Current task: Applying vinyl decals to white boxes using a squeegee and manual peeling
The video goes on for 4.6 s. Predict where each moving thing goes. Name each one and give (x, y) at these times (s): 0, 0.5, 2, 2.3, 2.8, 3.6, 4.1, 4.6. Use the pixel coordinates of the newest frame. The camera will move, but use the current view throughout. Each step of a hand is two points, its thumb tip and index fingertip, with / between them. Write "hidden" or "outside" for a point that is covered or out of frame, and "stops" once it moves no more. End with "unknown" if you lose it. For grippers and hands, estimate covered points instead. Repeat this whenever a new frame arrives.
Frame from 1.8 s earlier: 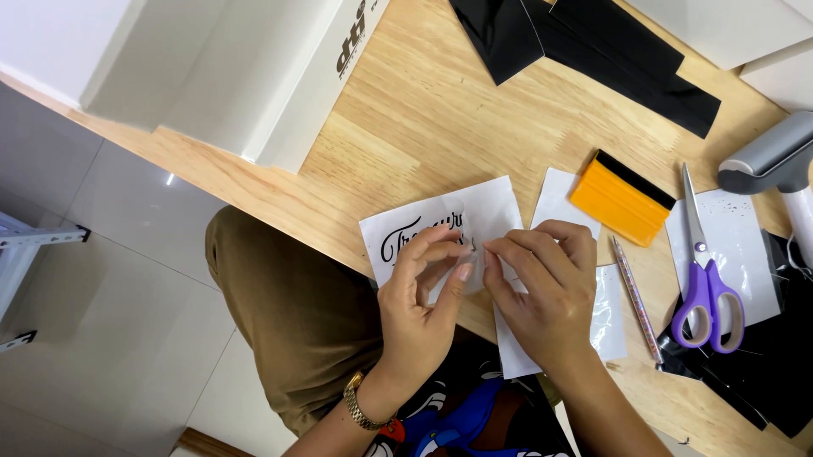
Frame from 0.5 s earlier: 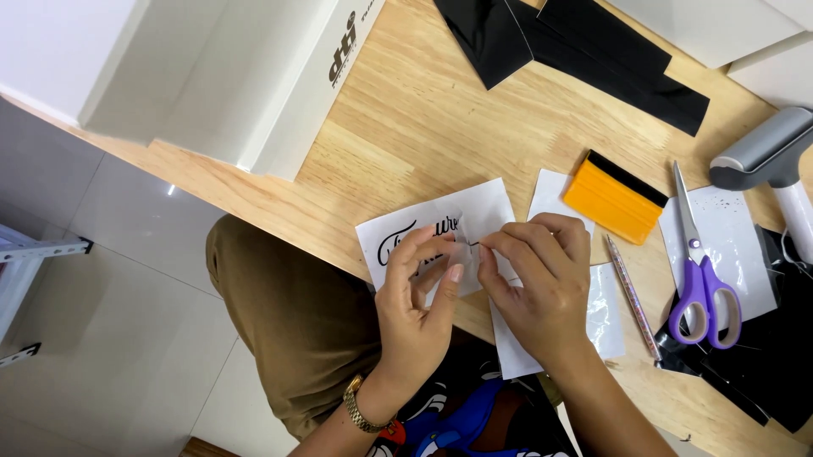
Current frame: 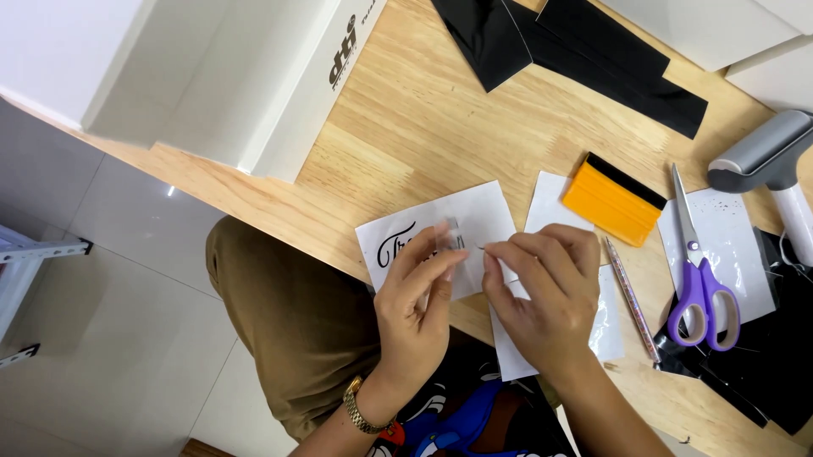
left hand: (447, 267)/(465, 254) (443, 267)/(464, 251) (434, 268)/(450, 270) (432, 266)/(437, 266) (432, 271)/(444, 253) (451, 267)/(459, 259) (442, 261)/(451, 258) (444, 265)/(448, 252)
right hand: (491, 246)/(491, 250) (478, 256)/(473, 250) (499, 243)/(492, 239) (443, 273)/(428, 263) (441, 267)/(435, 261) (459, 268)/(460, 244) (461, 279)/(458, 260) (462, 268)/(455, 259)

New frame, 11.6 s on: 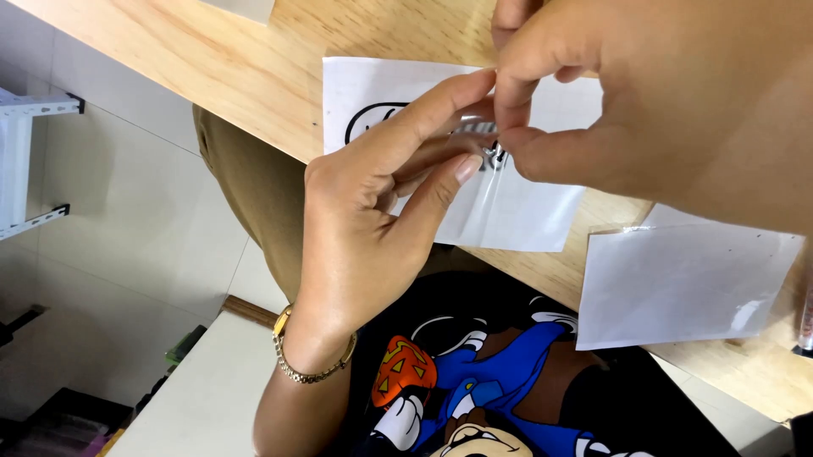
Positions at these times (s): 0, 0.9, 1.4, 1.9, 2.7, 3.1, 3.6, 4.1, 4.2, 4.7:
clear transfer tape with black lettering decal: (451, 140) (451, 139) (463, 142) (469, 170) (477, 157) (484, 163) (428, 197) (191, 404) (197, 438) outside
white decal backing paper: (457, 155) (457, 155) (457, 155) (457, 155) (457, 155) (457, 155) (431, 165) (497, 136) (522, 96) hidden
small black vinyl numeral: (499, 152) hidden hidden hidden (748, 406) hidden hidden hidden hidden hidden
left hand: (473, 158)/(476, 81) (473, 156)/(474, 78) (465, 162)/(470, 79) (476, 180)/(472, 91) (470, 161)/(468, 84) (477, 168)/(472, 85) (423, 226)/(401, 131) outside outside unknown

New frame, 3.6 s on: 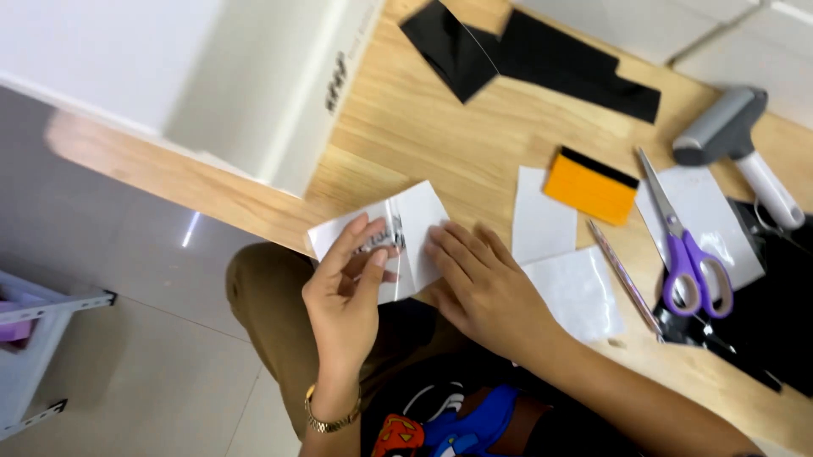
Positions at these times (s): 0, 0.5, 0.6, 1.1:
clear transfer tape with black lettering decal: (379, 241) (280, 331) (284, 340) (221, 349)
white decal backing paper: (385, 244) (412, 223) (420, 206) (399, 240)
left hand: (379, 255)/(363, 216) (229, 394)/(166, 361) (231, 415)/(163, 373) (277, 361)/(201, 332)
right hand: (431, 292)/(428, 250) (438, 256)/(443, 212) (456, 219)/(468, 186) (402, 359)/(433, 316)

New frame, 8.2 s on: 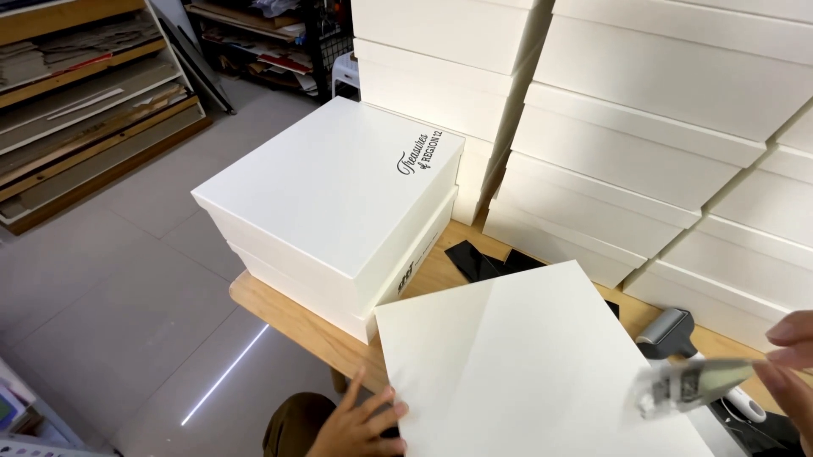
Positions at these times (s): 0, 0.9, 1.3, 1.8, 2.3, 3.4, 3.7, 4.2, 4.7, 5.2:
clear transfer tape with black lettering decal: hidden (667, 444) outside outside outside outside outside outside outside outside
plain white box: (527, 381) (526, 394) (534, 386) (559, 385) (525, 340) stops
left hand: (405, 449)/(403, 438) (548, 448)/(542, 450) (470, 439)/(421, 376) (462, 430)/(427, 372) (429, 365)/(414, 325) (577, 454)/(576, 450) (586, 456)/(579, 455) (577, 454)/outside outside (560, 433)/(557, 422)

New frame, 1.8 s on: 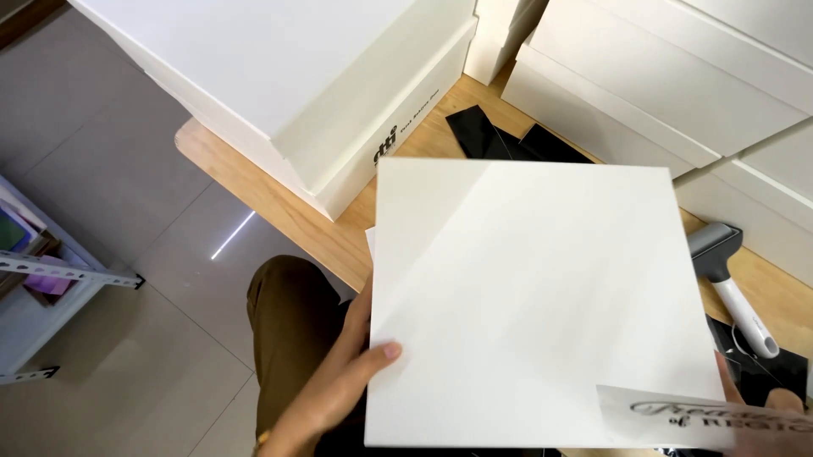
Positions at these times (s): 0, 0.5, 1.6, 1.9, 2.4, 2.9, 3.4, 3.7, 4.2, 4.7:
clear transfer tape with black lettering decal: (705, 419) (632, 414) (590, 413) (599, 425) (594, 434) (597, 441) (580, 396) (578, 380) stops
plain white box: (536, 302) (511, 240) stops
left hand: (396, 343)/(379, 264) (373, 261)/(365, 207) (529, 393)/(529, 387) (538, 400)/(531, 397) (528, 399)/(530, 408) (533, 408)/(529, 416) (518, 359)/(519, 347) (506, 350)/(508, 320) (512, 347)/(511, 326) (520, 345)/(518, 327)
right hand: (812, 420)/(791, 434) outside (651, 400)/(652, 389) (661, 419)/(658, 418) outside outside (664, 437)/(695, 419) (663, 425)/(700, 418) (663, 423)/(697, 422) (662, 427)/(692, 426)

